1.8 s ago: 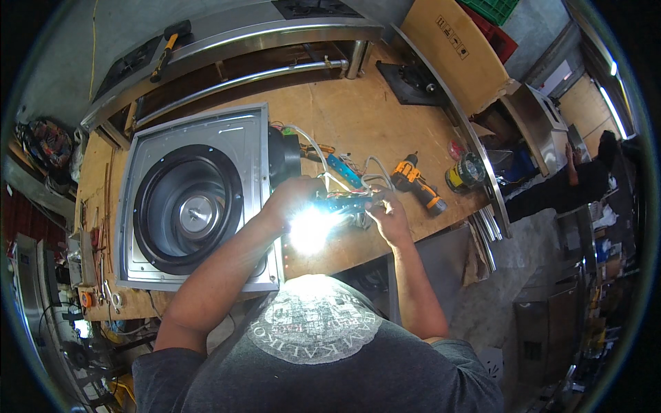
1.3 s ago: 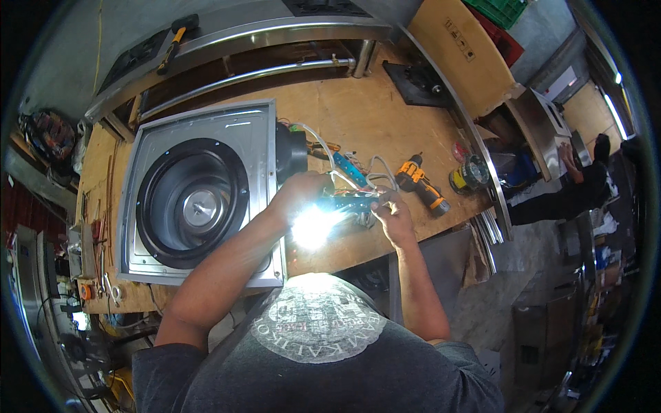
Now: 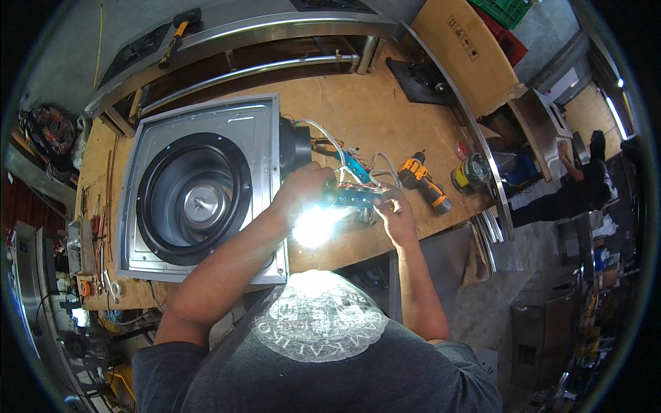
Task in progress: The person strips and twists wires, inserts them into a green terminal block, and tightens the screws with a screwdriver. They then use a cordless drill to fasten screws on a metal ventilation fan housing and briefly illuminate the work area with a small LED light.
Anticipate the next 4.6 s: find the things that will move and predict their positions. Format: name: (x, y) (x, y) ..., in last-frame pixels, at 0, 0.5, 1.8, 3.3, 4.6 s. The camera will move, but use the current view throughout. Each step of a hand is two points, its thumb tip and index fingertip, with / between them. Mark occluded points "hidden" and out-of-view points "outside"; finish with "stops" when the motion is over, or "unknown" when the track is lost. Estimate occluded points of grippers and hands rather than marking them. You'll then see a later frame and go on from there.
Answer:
blue push-button switch panel: (353, 197) (353, 196) (355, 188) (383, 195) (350, 166)
left hand: (336, 202)/(331, 186) (336, 204)/(333, 183) (338, 195)/(324, 178) (340, 190)/(327, 174) (293, 171)/(286, 170)
right hand: (374, 201)/(379, 186) (377, 199)/(382, 199) (372, 194)/(379, 194) (405, 188)/(412, 186) (300, 103)/(305, 83)

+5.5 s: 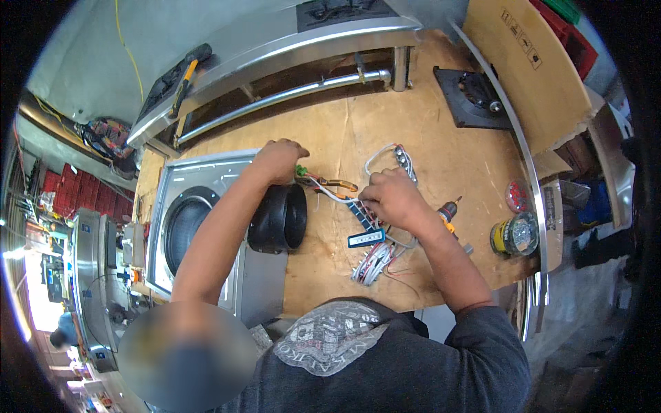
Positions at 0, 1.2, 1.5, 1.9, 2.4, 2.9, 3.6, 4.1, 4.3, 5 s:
green terminal block on grey cable: (302, 171) (243, 132) (258, 132) (274, 127) (287, 125) (330, 122) (290, 231) (305, 258) (310, 254) hidden
green connector with thin colored fan wires: (299, 167) (239, 136) (254, 135) (271, 129) (285, 126) (281, 129) (299, 167) stops
left hand: (295, 169)/(301, 156) (248, 136)/(242, 131) (257, 140)/(250, 130) (262, 142)/(254, 125) (269, 141)/(266, 130) (265, 141)/(260, 125) (279, 234)/(285, 231) (298, 254)/(302, 252) (302, 257)/(304, 254) (334, 240)/(336, 229)
right hand: (369, 203)/(365, 198) (387, 217)/(390, 206) (326, 188)/(329, 173) (264, 137)/(258, 125) (272, 138)/(271, 129) (308, 140)/(309, 119) (351, 237)/(371, 206) (380, 258)/(387, 251) (369, 237)/(375, 229) (393, 221)/(397, 211)

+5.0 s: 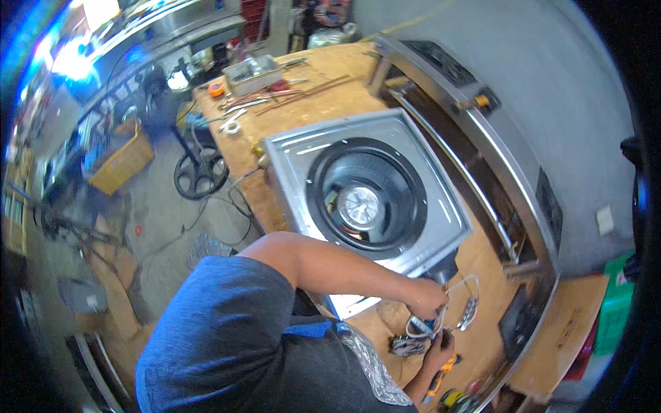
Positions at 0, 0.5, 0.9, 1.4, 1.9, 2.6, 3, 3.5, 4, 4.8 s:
square metal ventilation fan housing: (364, 204) (364, 204) (364, 204) (371, 210) (317, 188) (339, 194) (348, 188) stops
green terminal block on grey cable: hidden hidden hidden (342, 263) (235, 182) (314, 237) (417, 273) (443, 278) (437, 280) (437, 281)
small orange and black screwdriver: hidden hidden hidden hidden (430, 278) (430, 278) (408, 271) (445, 293) (503, 328) (491, 312)
left hand: (429, 317)/(432, 310) (418, 319)/(424, 318) (365, 309)/(374, 310) (328, 276)/(337, 271) (235, 182)/(239, 178) (314, 233)/(313, 226) (414, 282)/(418, 266) (440, 287)/(447, 275) (435, 290)/(443, 281) (436, 292)/(440, 283)
right hand: (439, 334)/(444, 330) (480, 298)/(486, 295) (466, 289)/(470, 291) (461, 269)/(449, 274) (391, 251)/(388, 243) (421, 248)/(413, 245) (395, 278)/(396, 268) (394, 285)/(397, 276) (499, 328)/(522, 317) (472, 309)/(490, 301)

